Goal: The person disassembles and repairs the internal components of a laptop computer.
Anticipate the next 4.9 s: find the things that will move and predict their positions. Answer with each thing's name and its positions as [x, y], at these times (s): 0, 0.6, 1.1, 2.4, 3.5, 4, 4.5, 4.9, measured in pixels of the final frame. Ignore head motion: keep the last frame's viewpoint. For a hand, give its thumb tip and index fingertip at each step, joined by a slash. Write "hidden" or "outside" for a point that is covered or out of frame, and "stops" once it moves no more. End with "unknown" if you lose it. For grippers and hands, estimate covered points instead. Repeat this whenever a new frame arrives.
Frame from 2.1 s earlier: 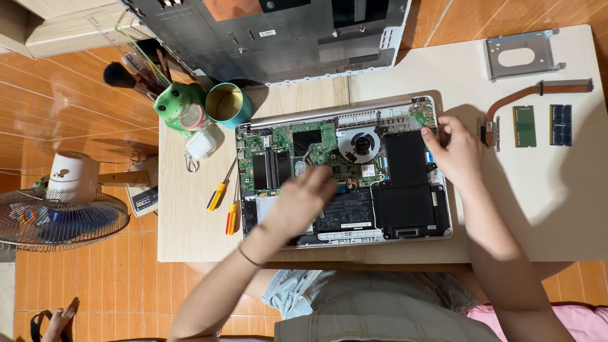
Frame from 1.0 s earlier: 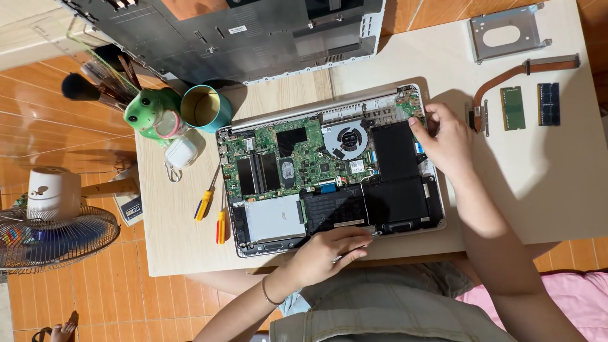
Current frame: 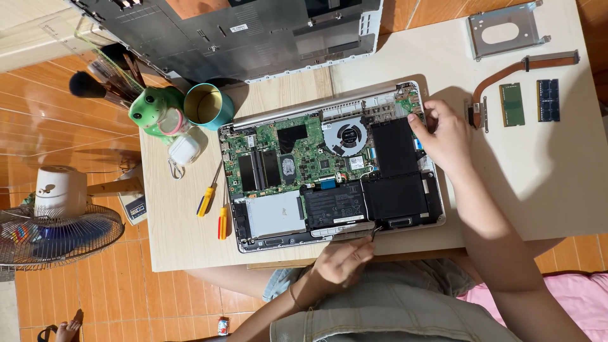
metal tweezers: [370, 239] [370, 238] hidden [315, 188] stops
red and yellow screwdriver: [223, 213] [223, 213] [223, 213] [218, 214] [346, 234] [356, 243] hidden hidden
left hand: [371, 256]/[370, 244] [366, 259]/[374, 248] [362, 244]/[365, 239] [218, 224]/[213, 217] [339, 250]/[350, 234] [346, 255]/[352, 241] [366, 260]/[369, 248] [377, 260]/[380, 247]

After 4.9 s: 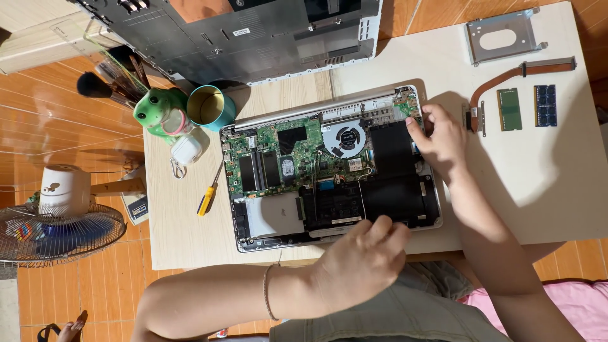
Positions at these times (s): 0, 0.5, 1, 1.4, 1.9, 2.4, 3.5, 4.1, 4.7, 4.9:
red and yellow screwdriver: hidden hidden hidden hidden [249, 232] [226, 235] [259, 224] [313, 202] [289, 188] [228, 198]
left hand: [375, 257]/[378, 245] [366, 254]/[367, 246] [365, 254]/[368, 234] [338, 248]/[346, 236] [247, 236]/[252, 228] [226, 235]/[230, 230] [262, 225]/[257, 228] [310, 208]/[301, 200] [293, 192]/[280, 191] [229, 203]/[232, 203]
right hand: [408, 121]/[424, 110] [408, 121]/[425, 110] [391, 233]/[382, 219] [382, 234]/[382, 227] [368, 232]/[369, 226] [216, 133]/[217, 130] [390, 184]/[386, 172] [387, 233]/[377, 222] [391, 230]/[386, 226] [389, 229]/[386, 226]

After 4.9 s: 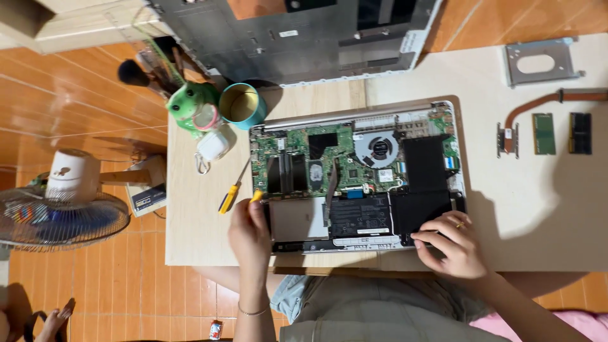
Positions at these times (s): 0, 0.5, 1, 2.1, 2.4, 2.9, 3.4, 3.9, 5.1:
red and yellow screwdriver: [257, 196] [236, 210] [236, 199] [239, 202] [225, 208] hidden hidden hidden hidden
left hand: [257, 201]/[258, 201] [240, 215]/[232, 214] [303, 195]/[299, 191] [243, 210]/[232, 204] [228, 216]/[227, 206] [344, 186]/[353, 174] [367, 177]/[369, 168] [399, 192]/[395, 187] [416, 192]/[420, 174]
right hand: [418, 240]/[416, 236] [460, 158]/[458, 157] [426, 130]/[426, 126] [429, 131]/[431, 120] [421, 137]/[430, 113] [403, 165]/[427, 105] [401, 164]/[426, 104] [403, 164]/[427, 105] [411, 157]/[423, 106]

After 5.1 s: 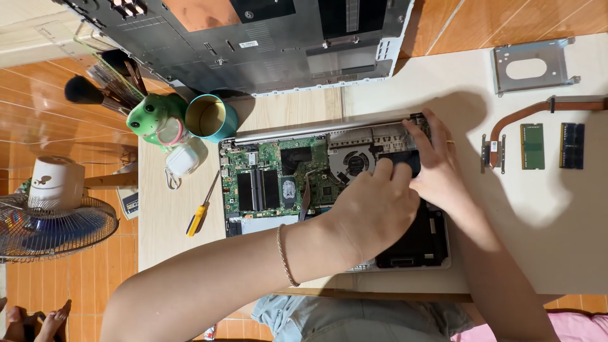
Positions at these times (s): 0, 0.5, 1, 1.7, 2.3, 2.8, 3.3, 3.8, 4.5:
left hand: [389, 222]/[394, 202] [383, 207]/[375, 207] [384, 201]/[374, 192] [373, 200]/[370, 191] [375, 208]/[376, 197] [365, 205]/[374, 190] [359, 197]/[362, 193] [351, 193]/[332, 192] [255, 193]/[259, 191]

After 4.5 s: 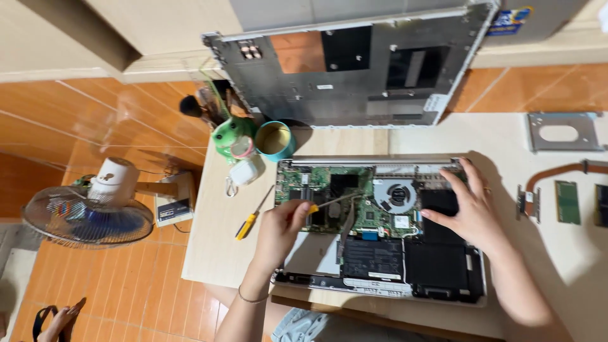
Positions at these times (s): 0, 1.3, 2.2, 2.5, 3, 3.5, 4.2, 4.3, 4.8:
metal tweezers: [346, 231] [346, 231] [346, 231] [346, 231] [346, 231] [346, 231] [346, 231] [361, 197] [353, 192]
red and yellow screwdriver: [314, 208] [220, 183] [256, 233] stops
left hand: [308, 205]/[309, 204] [213, 184]/[221, 185] [259, 237]/[252, 232] [270, 248]/[269, 236] [279, 248]/[270, 232] [291, 233]/[283, 220] [339, 207]/[333, 193] [360, 207]/[350, 198] [358, 200]/[346, 202]
right hand: [425, 214]/[442, 171] [428, 213]/[443, 171] [426, 217]/[443, 173] [468, 231]/[489, 204] [477, 255]/[493, 234] [478, 243]/[503, 223] [477, 234]/[505, 212] [480, 225]/[506, 202] [475, 181]/[500, 165]

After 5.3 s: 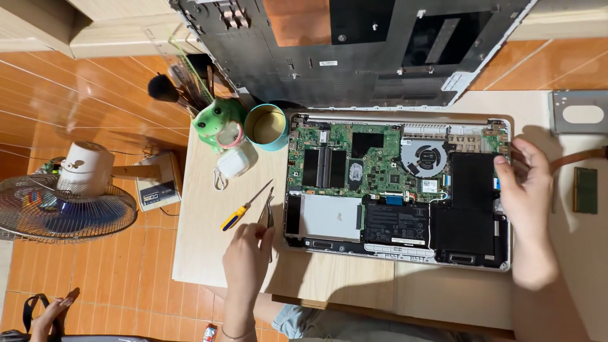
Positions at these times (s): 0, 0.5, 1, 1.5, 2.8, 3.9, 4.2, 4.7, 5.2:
metal tweezers: [269, 215] [273, 193] stops
blue and yellow screwdriver: [241, 211] [241, 211] [241, 211] [241, 211] [358, 146] [399, 134] [403, 136] [402, 136] [398, 136]
left hand: [270, 229]/[263, 233] [294, 203]/[284, 189] [306, 207]/[296, 185] [284, 210]/[279, 193] [370, 156]/[363, 151] [417, 135]/[387, 141] [416, 137]/[390, 151] [416, 136]/[390, 148] [412, 137]/[389, 153]
right hand: [499, 158]/[514, 145] [490, 158]/[511, 132] [525, 168]/[519, 142] [493, 181]/[511, 149] [409, 210]/[404, 195] stops

